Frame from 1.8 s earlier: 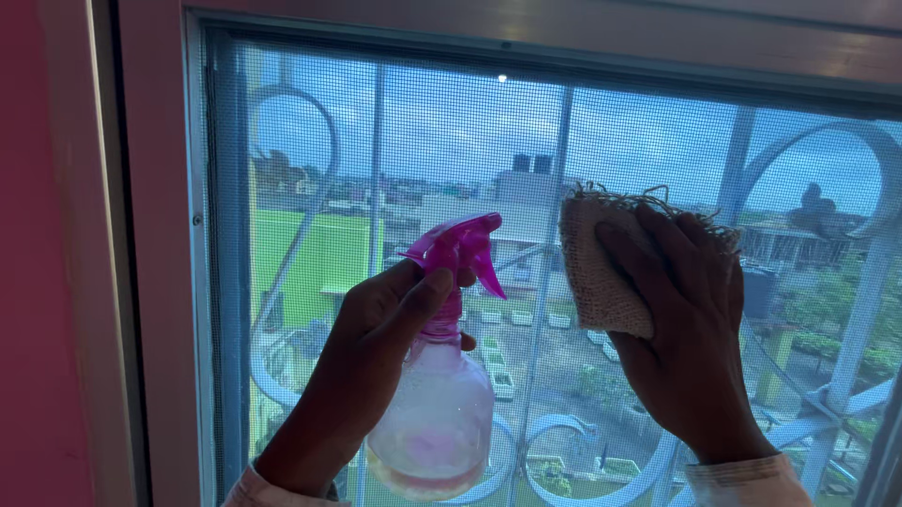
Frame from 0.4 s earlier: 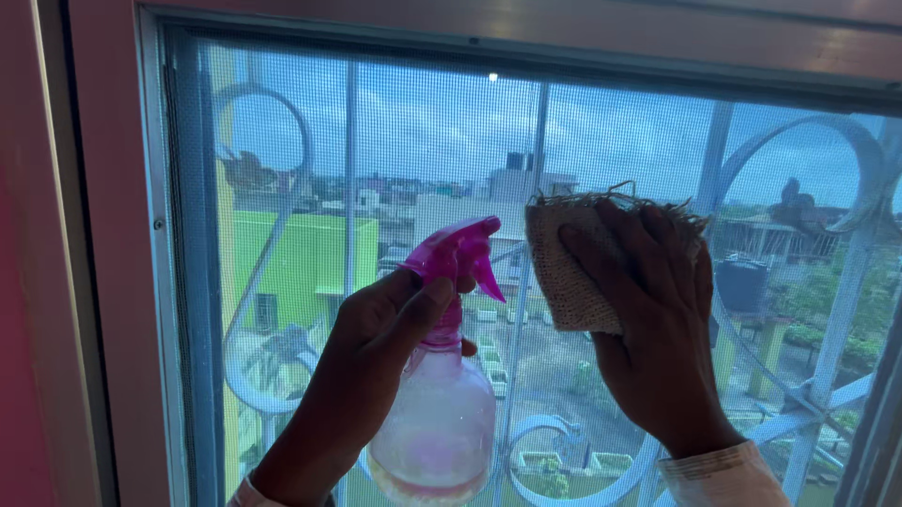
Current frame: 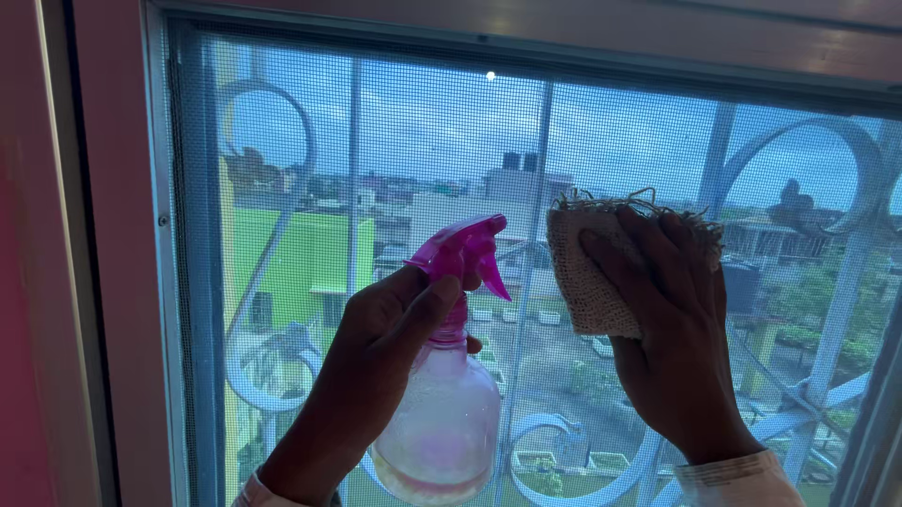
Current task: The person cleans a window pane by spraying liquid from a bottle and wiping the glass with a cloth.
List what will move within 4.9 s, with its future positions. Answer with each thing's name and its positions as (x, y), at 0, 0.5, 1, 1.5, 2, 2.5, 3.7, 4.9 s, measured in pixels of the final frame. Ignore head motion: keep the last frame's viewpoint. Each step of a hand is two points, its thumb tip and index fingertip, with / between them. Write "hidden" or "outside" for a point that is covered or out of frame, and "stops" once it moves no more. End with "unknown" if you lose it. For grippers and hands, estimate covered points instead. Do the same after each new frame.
clear spray bottle with pink trigger: (441, 375) (432, 376) (454, 371) (443, 381) (432, 387) (454, 379) (439, 383) (464, 372)
frayed beige woven cloth: (622, 266) (625, 266) (613, 258) (633, 264) (643, 263) (606, 263) (658, 269) (635, 271)
left hand: (447, 279)/(474, 263) (443, 279)/(477, 279) (454, 283)/(479, 263) (445, 289)/(473, 266) (429, 292)/(465, 287) (456, 297)/(482, 281) (440, 303)/(470, 297) (469, 291)/(495, 275)
right hand: (608, 311)/(596, 240) (609, 311)/(599, 233) (602, 309)/(589, 232) (614, 308)/(607, 235) (630, 312)/(617, 233) (598, 311)/(577, 232) (640, 317)/(632, 239) (615, 311)/(613, 233)

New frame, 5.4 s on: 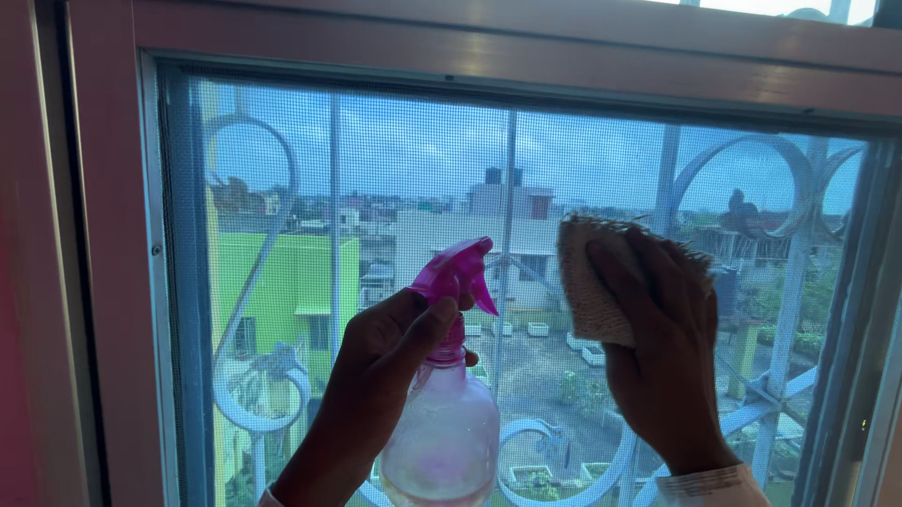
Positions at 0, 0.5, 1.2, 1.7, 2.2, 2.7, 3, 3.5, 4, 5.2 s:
clear spray bottle with pink trigger: (443, 389) (455, 383) (462, 393) (520, 381) (536, 378) (542, 381) (554, 383) (564, 386) (577, 393) (589, 391)
frayed beige woven cloth: (623, 279) (640, 286) (603, 275) (626, 266) (619, 284) (651, 276) (637, 284) (677, 273) (708, 276) (700, 273)
left hand: (444, 308)/(466, 320) (453, 300)/(478, 302) (434, 331)/(447, 319) (496, 324)/(502, 298) (515, 318)/(511, 283) (524, 316)/(524, 296) (537, 319)/(542, 299) (547, 316)/(551, 302) (560, 332)/(561, 318) (579, 332)/(576, 314)
right hand: (607, 313)/(600, 249) (624, 321)/(614, 273) (574, 338)/(592, 277) (612, 336)/(622, 280) (606, 340)/(613, 287) (638, 333)/(650, 279) (622, 337)/(632, 290) (663, 324)/(675, 279) (674, 322)/(706, 281) (678, 317)/(704, 275)

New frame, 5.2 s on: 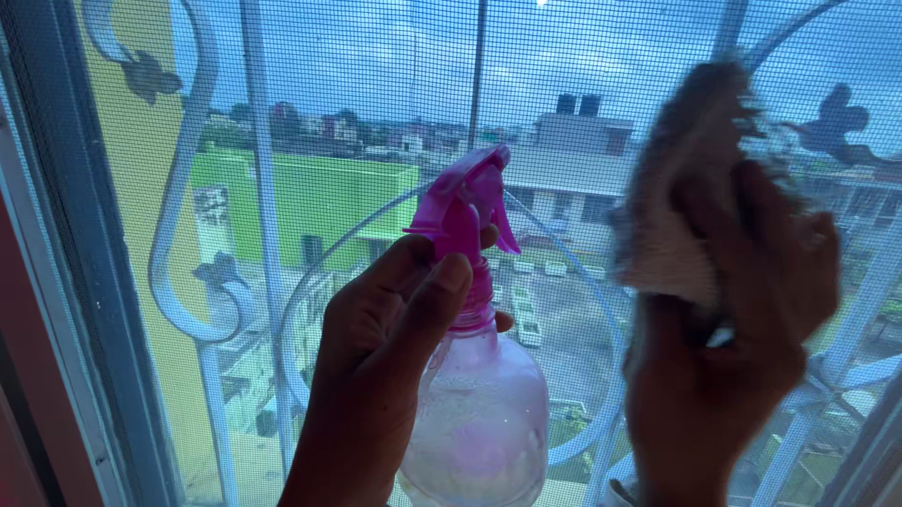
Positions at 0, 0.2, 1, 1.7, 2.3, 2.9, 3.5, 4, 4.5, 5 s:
clear spray bottle with pink trigger: (469, 352) (473, 351) (476, 348) (483, 355) (485, 365) (504, 361) (500, 361) (503, 356) (521, 354) (540, 339)
frayed beige woven cloth: (691, 193) (640, 197) (682, 198) (685, 204) (689, 202) (725, 198) (652, 207) (712, 205) (678, 194) (681, 183)
left hand: (456, 267)/(487, 243) (457, 269)/(488, 240) (468, 265)/(495, 238) (487, 284)/(506, 270) (486, 293)/(504, 280) (500, 290)/(520, 276) (493, 285)/(518, 263) (497, 285)/(516, 265) (514, 289)/(531, 257) (535, 283)/(541, 228)
right hand: (646, 262)/(692, 196) (594, 280)/(622, 208) (645, 263)/(664, 202) (637, 279)/(668, 206) (646, 268)/(669, 204) (668, 266)/(708, 195) (625, 285)/(627, 206) (670, 274)/(690, 205) (643, 272)/(659, 189) (656, 262)/(660, 182)

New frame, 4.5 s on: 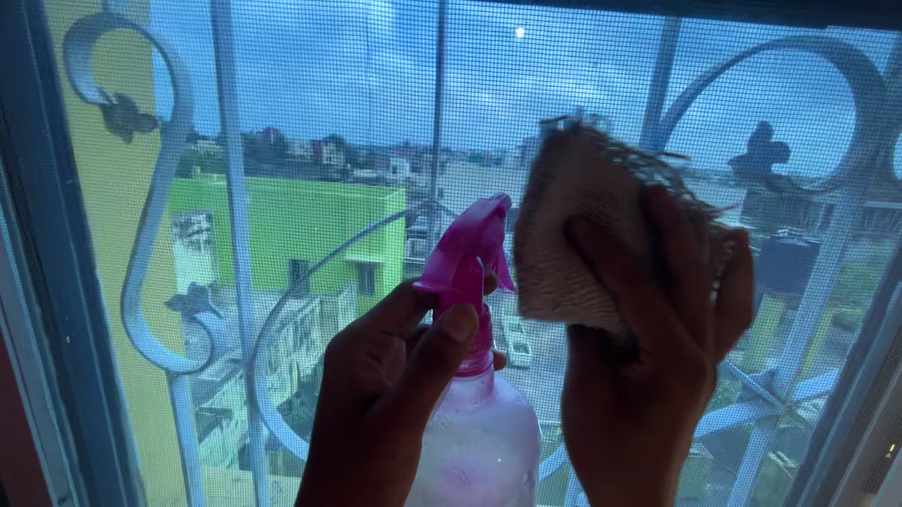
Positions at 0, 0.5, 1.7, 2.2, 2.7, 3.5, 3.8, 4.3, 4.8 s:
clear spray bottle with pink trigger: (469, 380) (486, 366) (529, 343) (536, 304) (519, 288) (507, 275) (504, 277) (501, 275) (494, 265)
frayed beige woven cloth: (603, 232) (611, 221) (645, 116) (659, 114) (718, 80) (655, 76) (694, 75) (698, 85) (631, 98)
left hand: (459, 320)/(482, 289) (478, 314)/(490, 262) (521, 287)/(528, 250) (522, 211)/(541, 210) (519, 188)/(541, 196) (492, 156)/(506, 113) (482, 167)/(511, 153) (484, 162)/(516, 149) (470, 167)/(505, 148)
right hand: (581, 302)/(583, 229) (596, 292)/(590, 221) (632, 204)/(634, 120) (642, 193)/(646, 124) (697, 170)/(709, 96) (630, 162)/(618, 71) (671, 154)/(670, 66) (645, 152)/(686, 78) (585, 169)/(617, 83)

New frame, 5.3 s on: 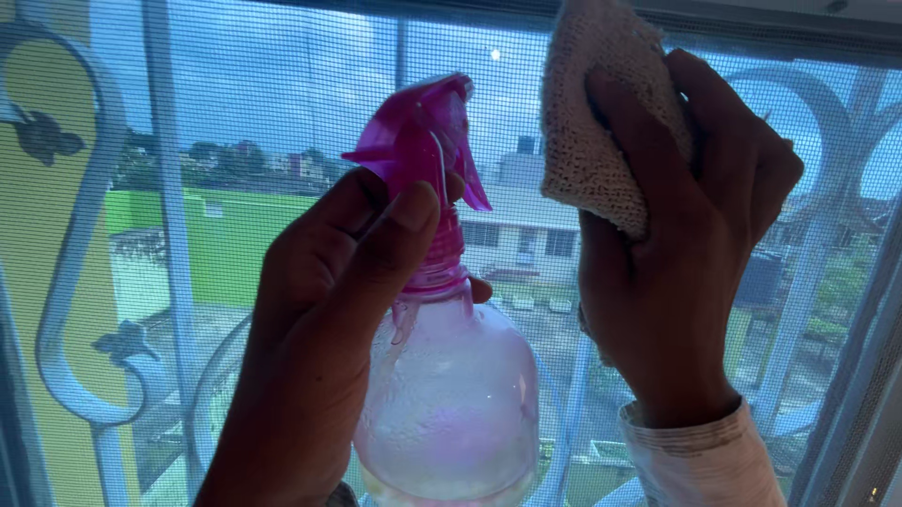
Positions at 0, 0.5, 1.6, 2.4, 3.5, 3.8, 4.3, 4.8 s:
clear spray bottle with pink trigger: (437, 318) (422, 321) (497, 321) (490, 336) (514, 334) (528, 332) (562, 332) (574, 329)
frayed beige woven cloth: (616, 117) (653, 110) (679, 139) (739, 135) (694, 136) (740, 134) (814, 137) (728, 126)
left hand: (415, 200)/(454, 174) (396, 188)/(446, 197) (491, 205)/(512, 173) (478, 218)/(506, 186) (513, 211)/(533, 171) (522, 215)/(533, 152) (560, 213)/(575, 174) (573, 217)/(584, 185)
right hand: (579, 172)/(604, 105) (644, 189)/(647, 106) (640, 185)/(671, 108) (709, 195)/(735, 121) (658, 175)/(695, 83) (718, 182)/(739, 104) (788, 179)/(816, 103) (708, 176)/(735, 71)

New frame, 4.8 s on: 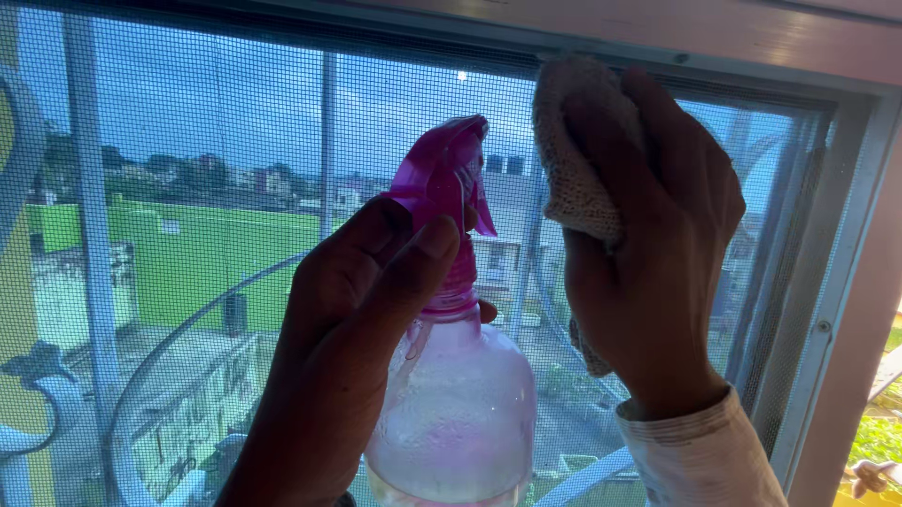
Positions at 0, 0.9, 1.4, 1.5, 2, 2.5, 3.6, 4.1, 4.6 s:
clear spray bottle with pink trigger: (448, 338) (455, 331) (444, 330) (439, 328) (423, 325) (414, 319) (409, 317) (402, 311) (411, 323)
frayed beige woven cloth: (588, 158) (641, 150) (697, 151) (692, 151) (603, 154) (642, 152) (599, 152) (629, 149) (671, 149)
left hand: (435, 237)/(466, 208) (445, 230)/(470, 195) (429, 223)/(462, 204) (425, 218)/(458, 212) (409, 218)/(450, 182) (398, 217)/(441, 178) (400, 213)/(428, 173) (391, 206)/(426, 161) (405, 215)/(440, 223)
right hand: (580, 201)/(583, 113) (637, 175)/(644, 106) (687, 178)/(702, 109) (682, 186)/(697, 110) (569, 175)/(603, 113) (631, 193)/(649, 123) (590, 179)/(599, 115) (634, 192)/(634, 131) (660, 189)/(665, 129)

